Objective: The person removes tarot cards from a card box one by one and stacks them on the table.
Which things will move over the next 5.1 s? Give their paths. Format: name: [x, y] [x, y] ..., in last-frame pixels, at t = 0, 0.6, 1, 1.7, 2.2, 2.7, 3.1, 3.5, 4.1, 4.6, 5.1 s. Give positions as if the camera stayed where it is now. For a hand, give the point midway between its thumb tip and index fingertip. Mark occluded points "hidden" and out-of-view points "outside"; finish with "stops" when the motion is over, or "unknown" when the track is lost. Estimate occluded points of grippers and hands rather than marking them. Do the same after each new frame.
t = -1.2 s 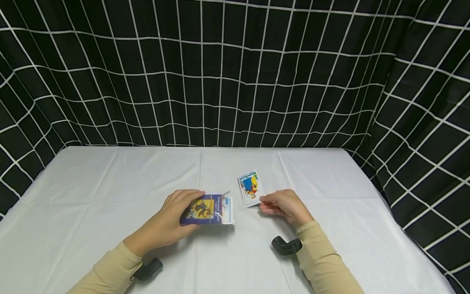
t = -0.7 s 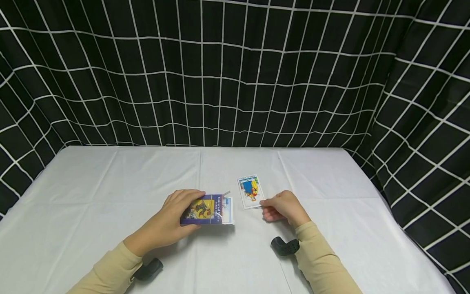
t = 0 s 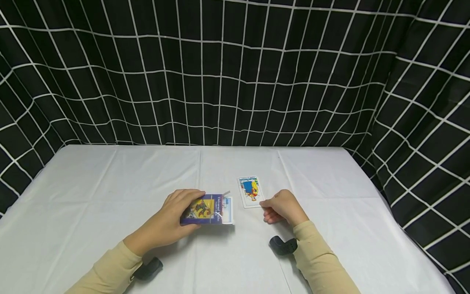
white tarot card with knight on horse: [228, 210] [228, 210] [227, 210] [228, 210] [228, 210] [229, 211] [231, 211] [234, 208] [237, 207] [242, 207] [248, 205]
right hand: [270, 201] [269, 188] [256, 190] [249, 193] [246, 196] [242, 199] [246, 197] [253, 194] [259, 192] [264, 192] [271, 190]

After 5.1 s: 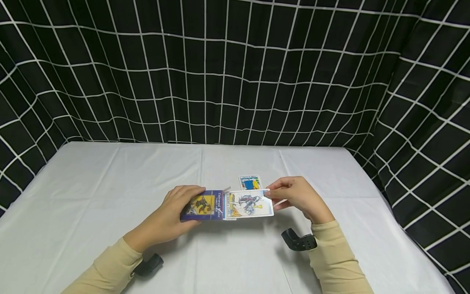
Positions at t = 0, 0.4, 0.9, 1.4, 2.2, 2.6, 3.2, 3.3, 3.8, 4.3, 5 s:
white tarot card with knight on horse: [250, 203] [253, 201] [256, 197] [256, 193] [259, 190] [257, 189] [256, 181] [255, 181] [252, 185] [251, 189] [252, 191]
right hand: [272, 189] [277, 187] [280, 184] [281, 182] [282, 182] [281, 184] [275, 189] [274, 190] [270, 193] [269, 196] [271, 200]

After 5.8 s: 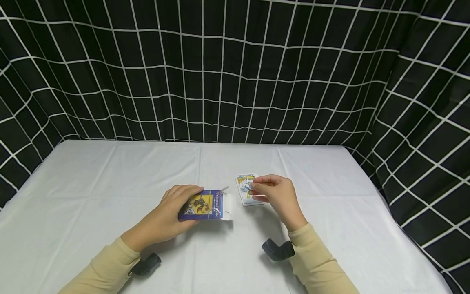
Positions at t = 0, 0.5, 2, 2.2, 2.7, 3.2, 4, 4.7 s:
light blue tarot card with throned figure: [222, 205] [222, 205] [227, 210] [229, 207] [233, 204] [239, 203] [249, 198] [254, 188]
right hand: [260, 181] [248, 188] [239, 197] [243, 194] [253, 191] [262, 188] [273, 185] [281, 179]

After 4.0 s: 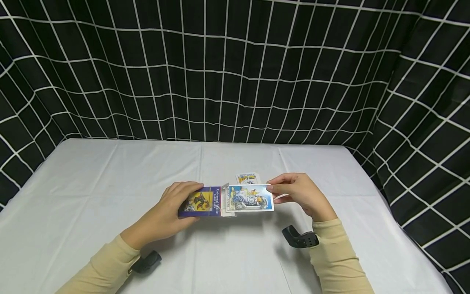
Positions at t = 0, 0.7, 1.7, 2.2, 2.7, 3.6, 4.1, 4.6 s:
light blue tarot card with throned figure: [250, 198] [255, 187] [251, 183] [249, 185] [251, 186] [251, 188] [250, 190] [248, 192]
right hand: [274, 184] [282, 178] [273, 188] [269, 189] [268, 193] [271, 196] [262, 178] [256, 177]

